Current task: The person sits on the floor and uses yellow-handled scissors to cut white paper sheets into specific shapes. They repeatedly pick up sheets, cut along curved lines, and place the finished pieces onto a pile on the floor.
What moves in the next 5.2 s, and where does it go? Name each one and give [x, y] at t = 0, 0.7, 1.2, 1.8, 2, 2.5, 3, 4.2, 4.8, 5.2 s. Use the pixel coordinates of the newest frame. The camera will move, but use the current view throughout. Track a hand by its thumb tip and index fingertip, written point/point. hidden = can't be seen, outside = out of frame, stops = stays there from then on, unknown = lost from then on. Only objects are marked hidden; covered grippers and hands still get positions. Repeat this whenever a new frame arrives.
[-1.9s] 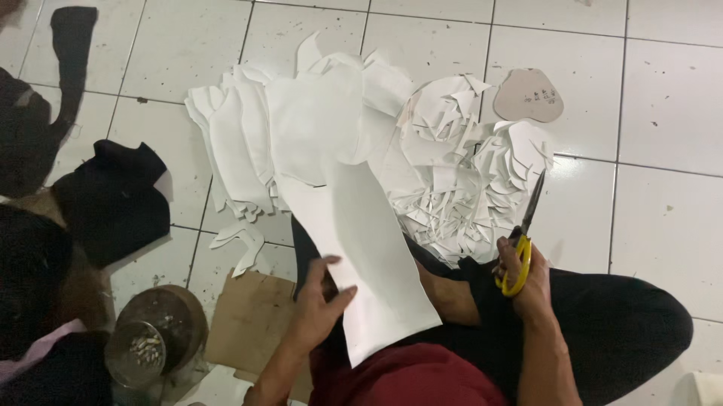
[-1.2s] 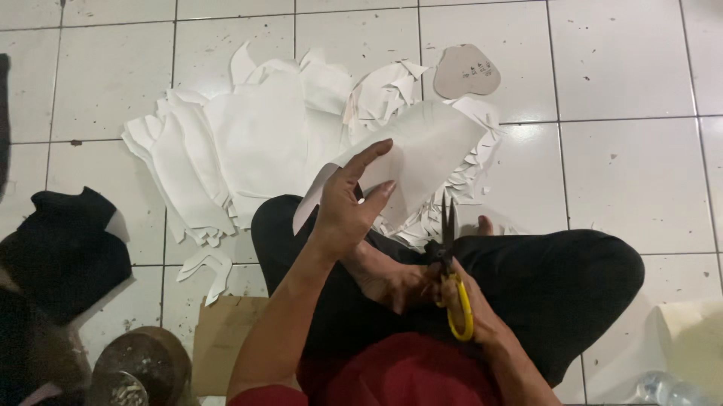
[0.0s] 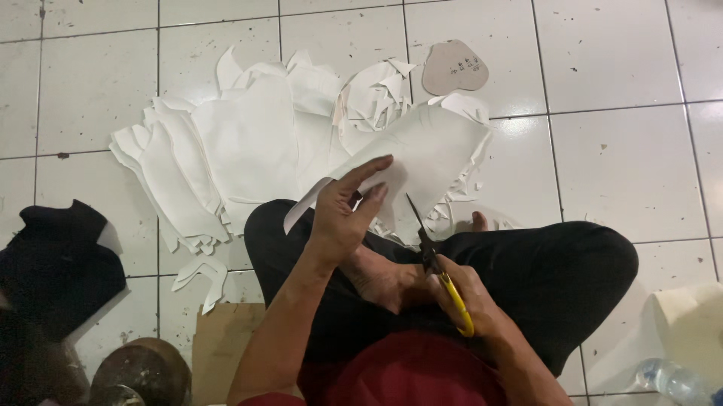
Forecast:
yellow-handled scissors: [436, 262] [442, 262] [441, 262] [446, 247] [441, 250] [447, 250] [433, 260] [439, 247] stops
white paper sheet with traced outline: [409, 167] [418, 165] [422, 172] [418, 172] [418, 174] [420, 174] [377, 148] [391, 171] [395, 175] [396, 180]
left hand: [384, 189]/[389, 161] [411, 206]/[403, 162] [405, 196]/[407, 173] [401, 210]/[384, 163] [404, 214]/[388, 168] [401, 213]/[392, 171] [378, 212]/[362, 158] [394, 231]/[395, 181] [391, 214]/[390, 164] [390, 215]/[391, 164]
right hand: [427, 278]/[429, 284] [423, 266]/[426, 285] [426, 265]/[424, 283] [438, 260]/[422, 258] [429, 250]/[410, 250] [438, 256]/[431, 272] [425, 274]/[416, 273] [432, 255]/[431, 263] [427, 262]/[432, 228] [430, 255]/[416, 248]

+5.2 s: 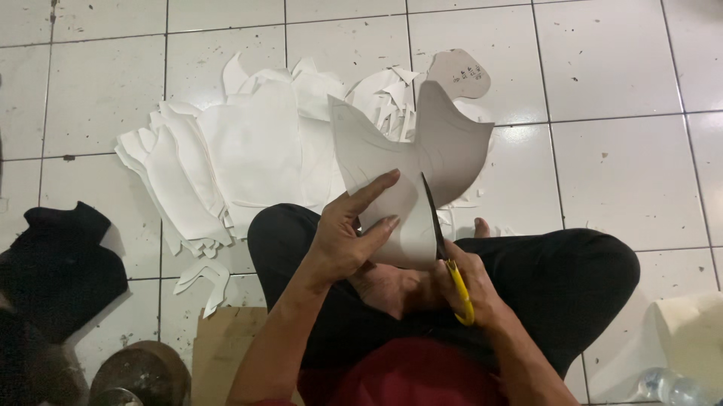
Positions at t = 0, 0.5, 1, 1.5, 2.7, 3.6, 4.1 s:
yellow-handled scissors: [444, 251] [453, 241] [444, 251] [451, 253] [448, 248] [461, 238] [435, 252]
white paper sheet with traced outline: [401, 186] [409, 202] [397, 216] [411, 224] [399, 247] [357, 159] [375, 180]
left hand: [395, 220]/[396, 171] [410, 236]/[424, 197] [395, 218]/[402, 194] [400, 215]/[415, 202] [396, 232]/[415, 202] [345, 167]/[314, 150] [387, 203]/[377, 168]
right hand: [434, 260]/[419, 253] [440, 254]/[435, 260] [440, 267]/[430, 261] [440, 261]/[433, 279] [440, 263]/[430, 259] [455, 243]/[444, 261] [431, 263]/[419, 271]

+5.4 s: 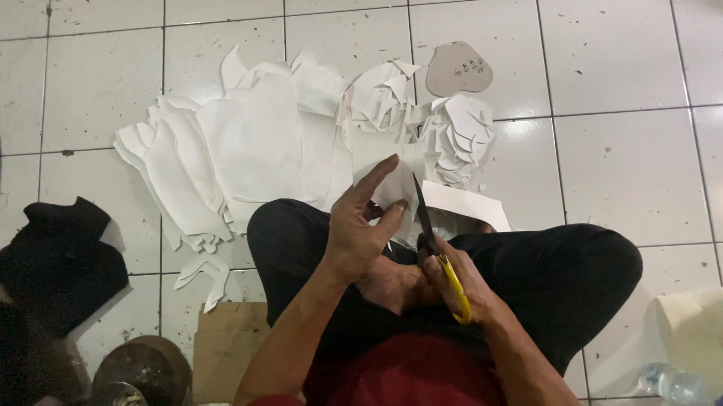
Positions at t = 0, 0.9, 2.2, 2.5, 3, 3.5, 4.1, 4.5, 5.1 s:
yellow-handled scissors: [434, 246] [438, 242] [436, 245] [437, 245] [446, 254] [454, 274] [464, 283] [461, 302] [460, 276]
white paper sheet with traced outline: [390, 183] [397, 186] [397, 186] [401, 194] [401, 193] [406, 196] [402, 199] [400, 215] [404, 218]
left hand: [402, 203]/[395, 157] [404, 211]/[393, 176] [405, 210]/[394, 165] [394, 193]/[392, 171] [396, 212]/[395, 161] [400, 213]/[391, 163] [401, 211]/[397, 158] [385, 197]/[381, 153] [387, 197]/[390, 171]
right hand: [431, 260]/[419, 269] [427, 256]/[420, 265] [430, 256]/[418, 263] [441, 264]/[426, 268] [438, 268]/[416, 253] [427, 272]/[426, 280] [441, 283]/[427, 258] [439, 286]/[426, 262] [432, 277]/[426, 263]

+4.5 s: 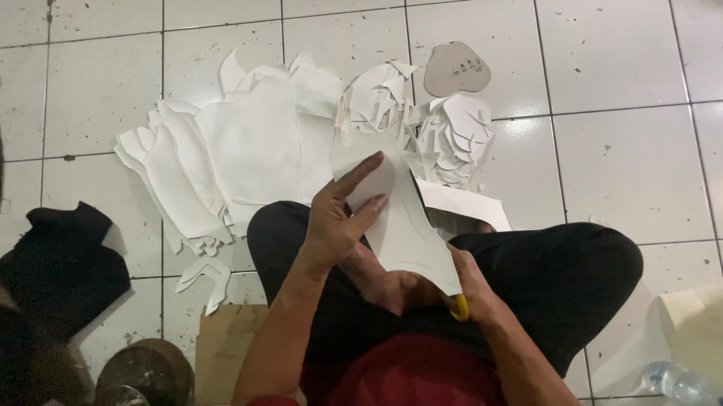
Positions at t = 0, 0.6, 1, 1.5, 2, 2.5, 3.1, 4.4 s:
yellow-handled scissors: [461, 302] [459, 276] [450, 257] [452, 264] [457, 261] [422, 179] [426, 189] [441, 242]
white paper sheet with traced outline: [398, 217] [402, 220] [405, 214] [406, 223] [415, 230] [431, 245] [428, 250] [420, 254]
left hand: [383, 199]/[378, 155] [385, 199]/[387, 173] [397, 215]/[398, 163] [389, 201]/[390, 156] [403, 214]/[401, 164] [404, 210]/[407, 169] [397, 205]/[398, 170] [396, 220]/[416, 188]
right hand: [438, 286]/[425, 263] [432, 278]/[425, 264] [422, 284]/[417, 253] [422, 283]/[414, 257] [431, 268]/[432, 265] [425, 257]/[424, 258] [434, 265]/[420, 247] [433, 255]/[424, 257]

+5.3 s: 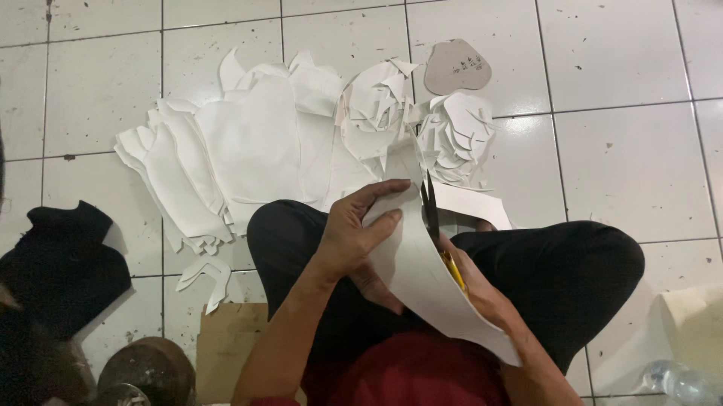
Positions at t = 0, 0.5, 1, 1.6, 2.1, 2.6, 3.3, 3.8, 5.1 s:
yellow-handled scissors: [438, 240] [437, 241] [438, 240] [436, 242] [437, 241] [437, 241] [447, 230] [455, 233] [433, 263]
white paper sheet with traced outline: [418, 259] [401, 243] [402, 240] [403, 244] [403, 244] [405, 244] [399, 244] [387, 232] [365, 268]
left hand: [399, 214]/[404, 186] [399, 218]/[413, 190] [398, 216]/[413, 190] [400, 216]/[416, 190] [400, 215]/[417, 190] [399, 216]/[418, 190] [403, 214]/[415, 194] [383, 190]/[374, 163] [390, 228]/[399, 231]
right hand: [434, 268]/[409, 243] [430, 254]/[418, 243] [432, 255]/[422, 253] [429, 258]/[418, 243] [430, 256]/[420, 251] [435, 254]/[428, 262] [439, 236]/[435, 258] [443, 241]/[438, 262] [425, 277]/[445, 284]

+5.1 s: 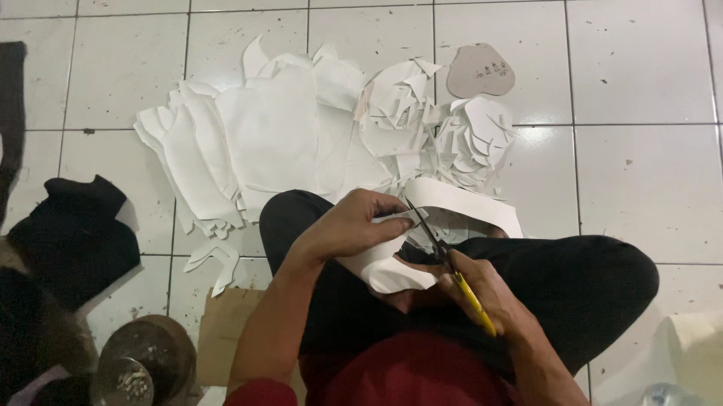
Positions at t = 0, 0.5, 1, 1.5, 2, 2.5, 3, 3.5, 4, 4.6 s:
yellow-handled scissors: [447, 263] [501, 230] [495, 223] [499, 222] [496, 222] [497, 219] [497, 220] [493, 219] [498, 221] [528, 227]
white paper sheet with traced outline: [382, 262] [353, 223] [199, 153] [140, 204] [138, 214] [196, 147] [212, 149] stops
curved white paper piece: [465, 202] [465, 202] [465, 202] [465, 202] [465, 202] [465, 202] [465, 202] [465, 202] [465, 202] [466, 173]
narrow white paper cutout: [192, 165] [192, 165] [192, 165] [192, 165] [192, 165] [192, 165] [180, 166] [124, 179] [182, 114] [206, 174]
left hand: [410, 224]/[418, 228] [333, 165]/[330, 162] [166, 210]/[158, 213] [102, 212]/[100, 204] [43, 183]/[38, 185] [198, 207]/[192, 205] [200, 212]/[187, 209] [93, 195]/[83, 182] [182, 138]/[175, 110] [430, 194]/[429, 164]
right hand: [438, 276]/[457, 285] [491, 247]/[493, 248] [491, 221]/[481, 247] [494, 218]/[483, 247] [493, 219]/[483, 246] [493, 217]/[480, 242] [493, 217]/[482, 244] [489, 219]/[476, 244] [496, 221]/[479, 239] [523, 224]/[497, 237]

